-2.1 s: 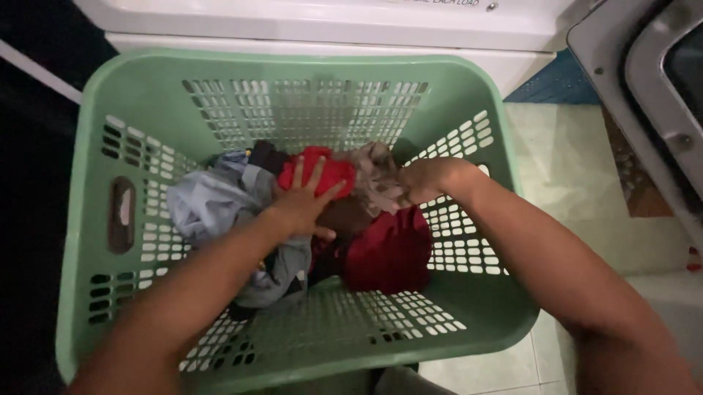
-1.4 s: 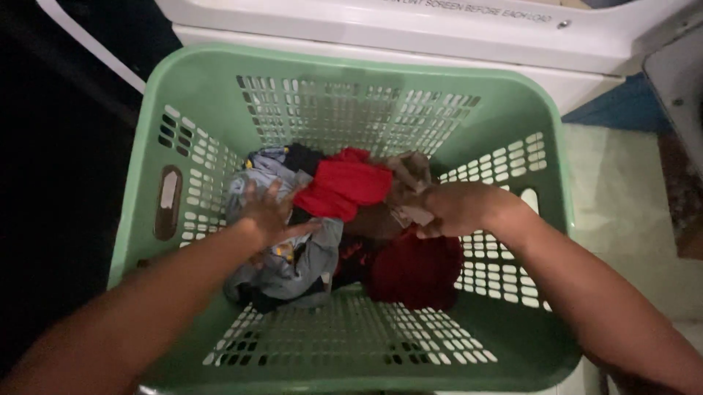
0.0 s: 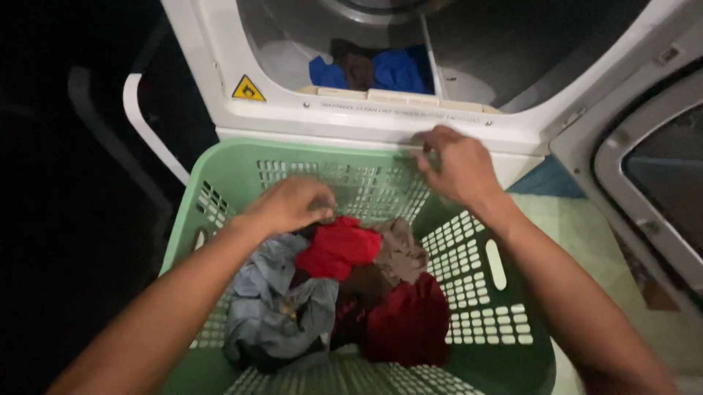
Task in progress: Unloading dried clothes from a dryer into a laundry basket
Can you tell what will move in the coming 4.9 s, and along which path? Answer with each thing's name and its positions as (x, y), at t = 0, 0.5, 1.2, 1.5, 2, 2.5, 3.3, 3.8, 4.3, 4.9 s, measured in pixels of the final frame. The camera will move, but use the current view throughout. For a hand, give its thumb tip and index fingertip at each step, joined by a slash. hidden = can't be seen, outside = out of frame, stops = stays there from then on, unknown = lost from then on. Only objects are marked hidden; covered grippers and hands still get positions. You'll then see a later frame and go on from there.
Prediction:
blue garment: (384, 72) (384, 72) (384, 72) (392, 73) (395, 72) (382, 55) (380, 149) (338, 227) (349, 231) (362, 201)
left hand: (330, 208)/(327, 205) (354, 157)/(339, 80) (354, 99)/(343, 68) (343, 107)/(349, 85) (351, 101)/(342, 95) (364, 21)/(359, 28) (333, 184)/(326, 175) (338, 180)/(302, 175) (345, 197)/(344, 202) (326, 204)/(319, 218)
right hand: (417, 157)/(419, 142) (403, 69)/(414, 91) (411, 84)/(418, 107) (410, 84)/(415, 105) (411, 84)/(413, 101) (392, 98)/(423, 48) (402, 167)/(404, 166) (395, 276)/(368, 228) (368, 236)/(348, 234) (367, 184)/(383, 175)

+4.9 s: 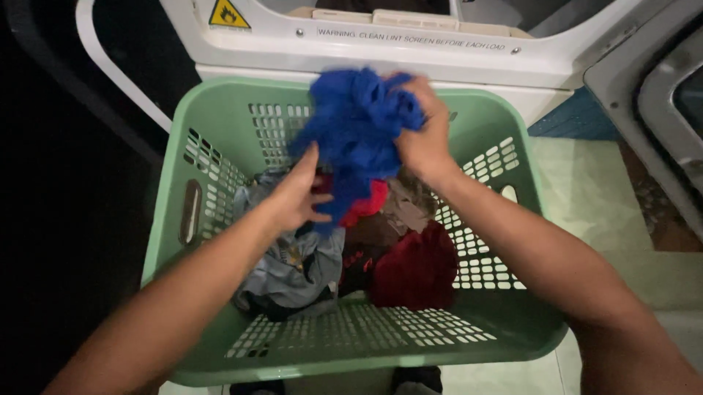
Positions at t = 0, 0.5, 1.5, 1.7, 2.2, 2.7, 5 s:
blue garment: (357, 132) (308, 186) (351, 284) (354, 290) (358, 287) (350, 281) (350, 281)
dark brown garment: (368, 4) hidden hidden hidden hidden hidden outside
left hand: (317, 138)/(313, 157) (351, 169)/(369, 147) (328, 316)/(330, 299) (324, 316)/(326, 296) (341, 308)/(333, 288) (395, 228)/(382, 227) (349, 29)/(362, 6)
right hand: (363, 113)/(382, 103) (346, 177)/(352, 140) (389, 301)/(360, 283) (361, 292)/(364, 282) (364, 273)/(349, 258) (376, 189)/(372, 172) outside

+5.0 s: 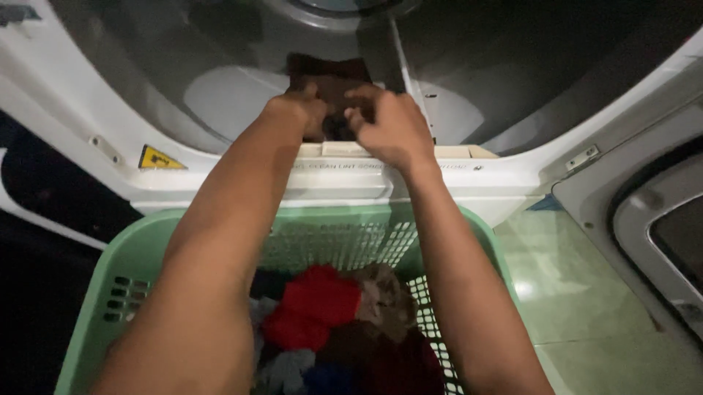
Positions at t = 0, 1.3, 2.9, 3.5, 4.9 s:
dark brown garment: (330, 93) (263, 142) outside (376, 352) (381, 357)
left hand: (316, 143)/(328, 117) (344, 149)/(343, 119) outside/(327, 349) outside/(357, 359) outside/(351, 337)
right hand: (356, 118)/(350, 102) (355, 128)/(373, 90) (316, 335)/(288, 310) outside/(374, 342) (374, 369)/(367, 290)

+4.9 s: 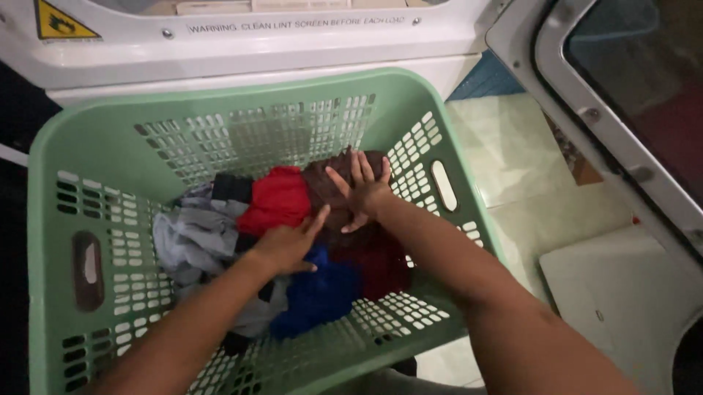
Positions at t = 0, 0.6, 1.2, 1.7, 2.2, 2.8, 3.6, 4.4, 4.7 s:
green plastic laundry basket: (269, 241) (269, 241) (269, 241) (269, 241) (269, 241) (269, 241) (276, 245) (284, 242) (283, 250)
dark brown garment: (344, 192) (342, 181) (343, 187) (346, 192) (361, 189) stops
left hand: (312, 270)/(323, 210) (325, 238)/(323, 205) (231, 243)/(225, 214) (222, 249)/(232, 219) (220, 246)/(223, 201) (138, 210)/(123, 159) (116, 236)/(54, 181) (135, 255)/(98, 198) (141, 255)/(104, 210)
right hand: (346, 232)/(331, 167) (347, 225)/(327, 158) (324, 224)/(304, 184) (341, 261)/(315, 181) (342, 226)/(318, 174) (295, 115)/(273, 78) (363, 110)/(361, 100) (432, 251)/(467, 187) (443, 234)/(466, 175)

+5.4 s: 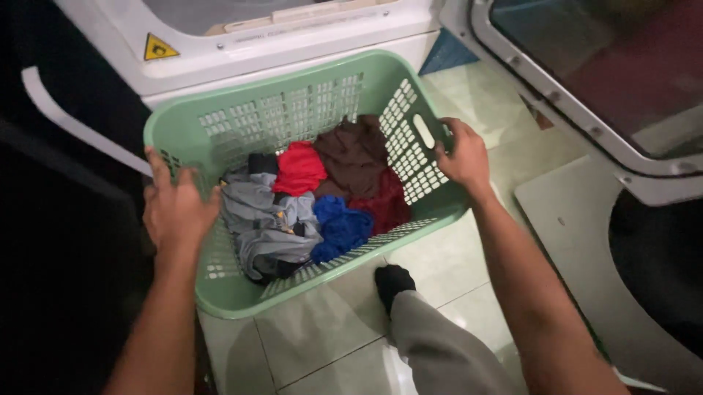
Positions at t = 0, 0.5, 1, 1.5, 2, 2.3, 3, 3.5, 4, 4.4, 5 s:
green plastic laundry basket: (302, 184) (299, 171) stops
dryer door with glass window: (599, 60) (599, 60) (599, 60) (599, 60) (634, 94) (637, 142) (494, 143) (350, 59) outside outside outside
left hand: (214, 192)/(190, 173) (232, 205)/(197, 174) (316, 263)/(282, 227) (504, 290)/(512, 269) (476, 294)/(481, 275) (484, 303)/(484, 275) (481, 303)/(440, 244) (320, 211)/(275, 180) (204, 116)/(168, 97) (157, 70)/(96, 55) (138, 43)/(65, 22)
right hand: (439, 148)/(441, 122) (428, 204)/(464, 158) (462, 209)/(498, 169) (677, 212)/outside (700, 232)/outside outside (462, 239)/(459, 205) (313, 205)/(321, 164) (215, 102)/(224, 95) (154, 67)/(163, 65) (115, 16)/(125, 18)

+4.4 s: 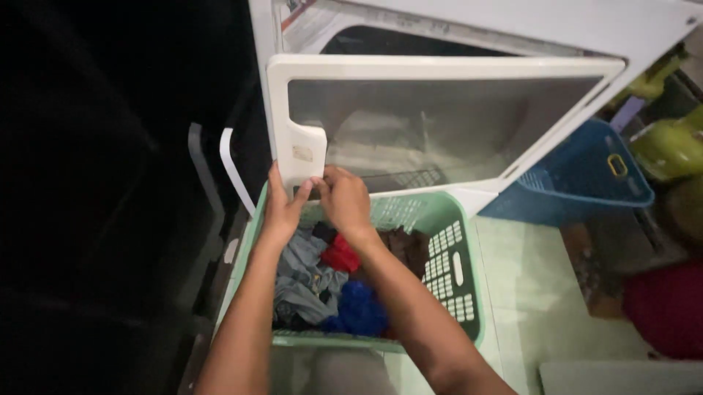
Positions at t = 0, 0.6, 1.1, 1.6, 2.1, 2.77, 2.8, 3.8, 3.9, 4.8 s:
green plastic laundry basket: (354, 274) (354, 274) (354, 274) (354, 274) (364, 271) (367, 268) (369, 269) (375, 255) (376, 251) (412, 250)
dryer door with glass window: (428, 126) (432, 92) (424, 77) (428, 112) stops
left hand: (315, 181)/(282, 156) (307, 151)/(273, 124) (308, 156)/(277, 117) (310, 161)/(272, 118) (282, 223)/(251, 204) (275, 244)/(269, 242) (276, 243)/(269, 241) (298, 241)/(292, 234) (296, 242)/(290, 234) (344, 253)/(331, 239)
right hand: (315, 181)/(320, 180) (307, 139)/(312, 140) (309, 126)/(313, 125) (399, 214)/(403, 197) (472, 278)/(485, 271) (478, 279)/(486, 275) (478, 279)/(488, 276) (360, 322)/(365, 309) (361, 323)/(367, 308) (314, 312)/(334, 309)

